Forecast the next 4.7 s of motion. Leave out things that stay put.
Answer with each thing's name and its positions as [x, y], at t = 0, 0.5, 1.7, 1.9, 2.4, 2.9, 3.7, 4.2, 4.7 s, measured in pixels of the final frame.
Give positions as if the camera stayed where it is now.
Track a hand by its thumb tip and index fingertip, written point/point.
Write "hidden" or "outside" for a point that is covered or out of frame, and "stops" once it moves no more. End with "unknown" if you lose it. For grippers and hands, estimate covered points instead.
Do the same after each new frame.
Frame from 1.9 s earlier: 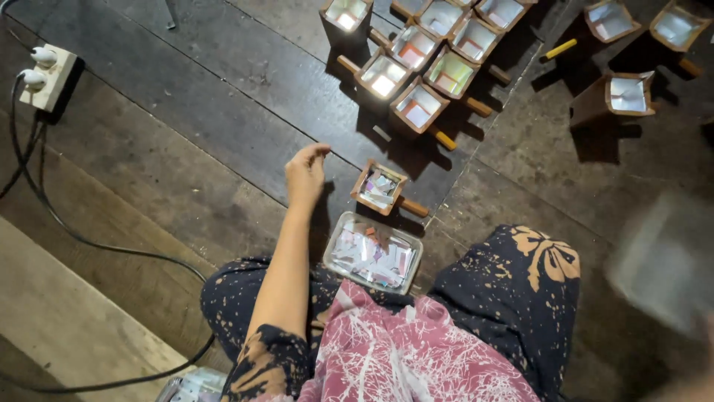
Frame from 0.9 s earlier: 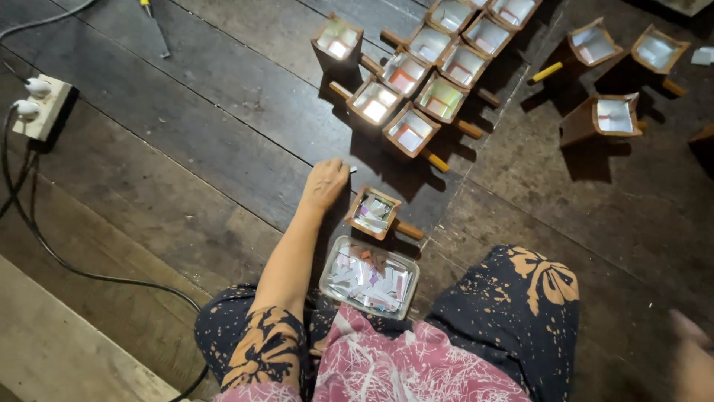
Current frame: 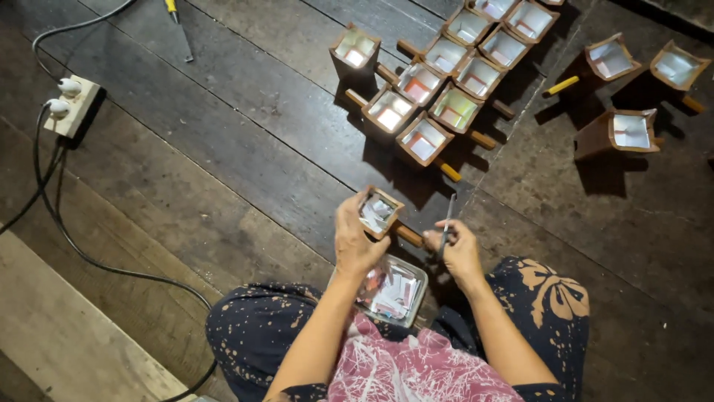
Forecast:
wooden box mold with brown handle: [378, 213] [321, 113] [311, 124] stops
scissors: [446, 227] [474, 183] [434, 251] [435, 249] [407, 303] [399, 295] stops
small lilac paper piece: hidden hidden hidden hidden [369, 280] [371, 287] [378, 291] [379, 291] [370, 289]
left hand: [383, 233]/[361, 193] [326, 139]/[303, 95] [375, 295]/[371, 275] [371, 287]/[367, 275] [373, 286]/[368, 276] [378, 290]/[378, 283] [384, 289]/[383, 283] [383, 288]/[381, 281] [379, 295]/[369, 272]
right hand: [423, 233]/[436, 225] [453, 187]/[472, 171] [420, 265]/[417, 245] [421, 257]/[422, 235] [392, 322]/[402, 300] [389, 312]/[398, 289] [383, 316]/[392, 297] [387, 313]/[394, 297] [391, 319]/[398, 299]

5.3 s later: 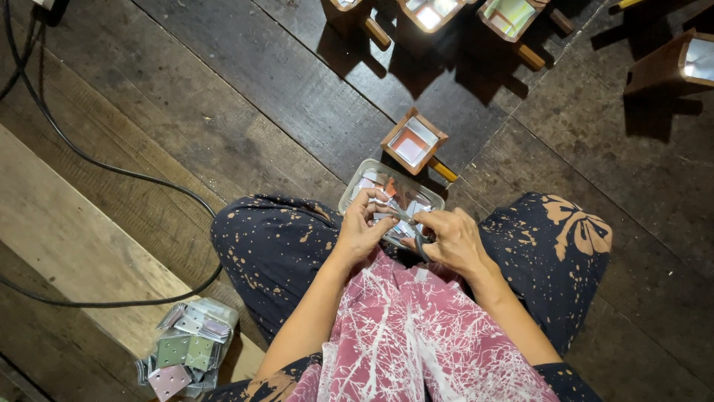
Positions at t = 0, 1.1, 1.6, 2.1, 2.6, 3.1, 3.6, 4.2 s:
left hand: [396, 220]/[387, 200] [384, 206]/[381, 199] [388, 208]/[384, 202] [386, 207]/[382, 200] [393, 215]/[387, 194] [398, 219]/[386, 201] stops

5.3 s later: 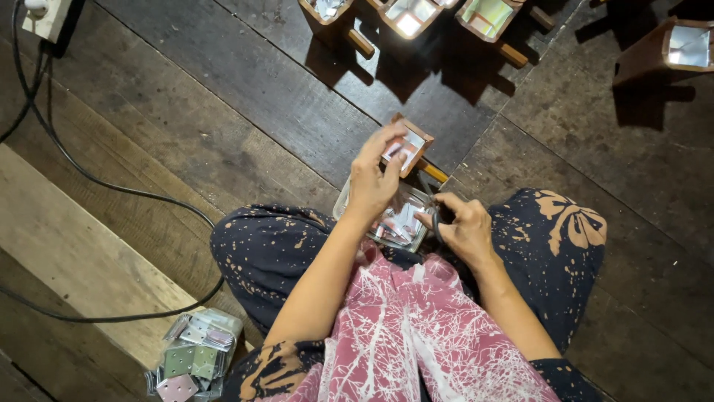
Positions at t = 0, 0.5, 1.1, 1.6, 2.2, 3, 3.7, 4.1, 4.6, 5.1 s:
scissors: [434, 210] [429, 203] [422, 213] [419, 215] [421, 212] [415, 212] [405, 217] stops
left hand: [401, 156]/[406, 141] [400, 228]/[398, 228] [388, 215]/[384, 199] [388, 213]/[389, 201] [395, 213]/[394, 209] [397, 211]/[395, 197] [393, 220]/[381, 197] [394, 219]/[380, 197] [395, 217]/[378, 197] [393, 222]/[385, 195]
right hand: [421, 218]/[434, 206] [417, 217]/[431, 203] [411, 229]/[423, 212] [408, 229]/[419, 213] [406, 225]/[414, 210] [398, 231]/[406, 213] [414, 238]/[407, 218] [412, 238]/[406, 219] [407, 238]/[413, 221] [403, 240]/[412, 222]

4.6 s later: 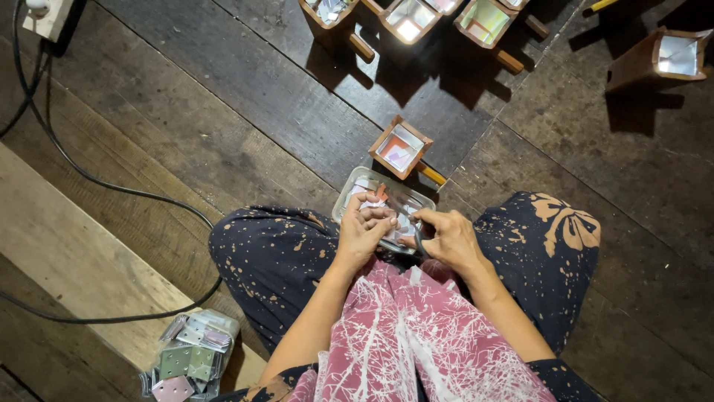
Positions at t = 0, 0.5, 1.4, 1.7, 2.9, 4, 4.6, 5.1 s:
scissors: [412, 221] [407, 223] [414, 222] [416, 220] [406, 221] [409, 224] [429, 215] [436, 205]
small colored paper piece: [388, 214] [384, 213] [381, 210] [382, 208] [382, 212] [384, 214] [391, 198] hidden
left hand: [394, 220]/[377, 200] [392, 225]/[385, 198] [387, 212]/[375, 205] [388, 210]/[380, 203] [395, 219]/[380, 203] [395, 224]/[385, 204] [400, 197]/[395, 188] [390, 221]/[393, 216]
right hand: [406, 241]/[412, 224] [402, 243]/[411, 225] [406, 239]/[413, 222] [407, 236]/[415, 220] [405, 241]/[408, 222] [416, 242]/[412, 225] [417, 223]/[428, 210] [423, 218]/[437, 206]

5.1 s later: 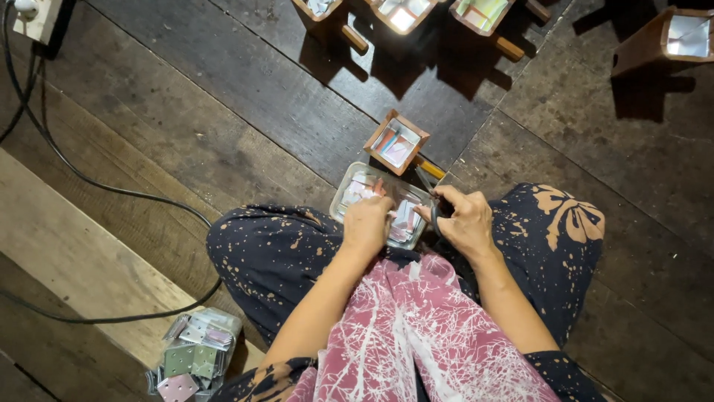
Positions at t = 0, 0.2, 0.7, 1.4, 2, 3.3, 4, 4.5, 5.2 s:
scissors: [433, 198] [429, 198] [428, 200] [404, 215] [406, 215] [405, 218] [405, 218] [410, 216] [402, 215]
left hand: [387, 215]/[391, 210] [392, 215]/[393, 212] [391, 212]/[392, 211] [392, 212]/[393, 203] [395, 213]/[395, 207] [388, 217]/[379, 193] [386, 218]/[380, 196] [378, 205]/[371, 199] [390, 216]/[380, 195]
right hand: [420, 212]/[434, 199] [416, 212]/[431, 200] [415, 217]/[430, 203] [397, 237]/[407, 217] [399, 236]/[409, 217] [399, 239]/[409, 220] [401, 239]/[409, 220] [396, 235]/[406, 222] [394, 236]/[408, 217]

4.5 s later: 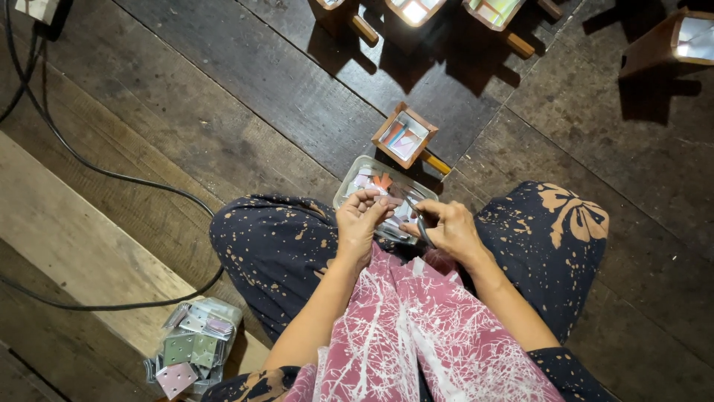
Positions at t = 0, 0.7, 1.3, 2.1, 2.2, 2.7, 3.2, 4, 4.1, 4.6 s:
scissors: [416, 212] [409, 211] [409, 211] [417, 210] [414, 212] [410, 212] [413, 212] [447, 194] [444, 195] [442, 197]
left hand: [385, 200]/[377, 193] [396, 211]/[386, 191] [395, 212]/[384, 194] [398, 209]/[385, 190] [396, 208]/[384, 189] [395, 213]/[386, 195] [396, 210]/[386, 193] [361, 192]/[357, 166] [352, 198]/[342, 171] [344, 185]/[344, 171]
right hand: [402, 230]/[411, 218] [400, 231]/[414, 213] [402, 232]/[413, 214] [406, 229]/[417, 212] [404, 232]/[417, 214] [405, 233]/[416, 214] [408, 230]/[417, 213] [427, 206]/[442, 194] stops

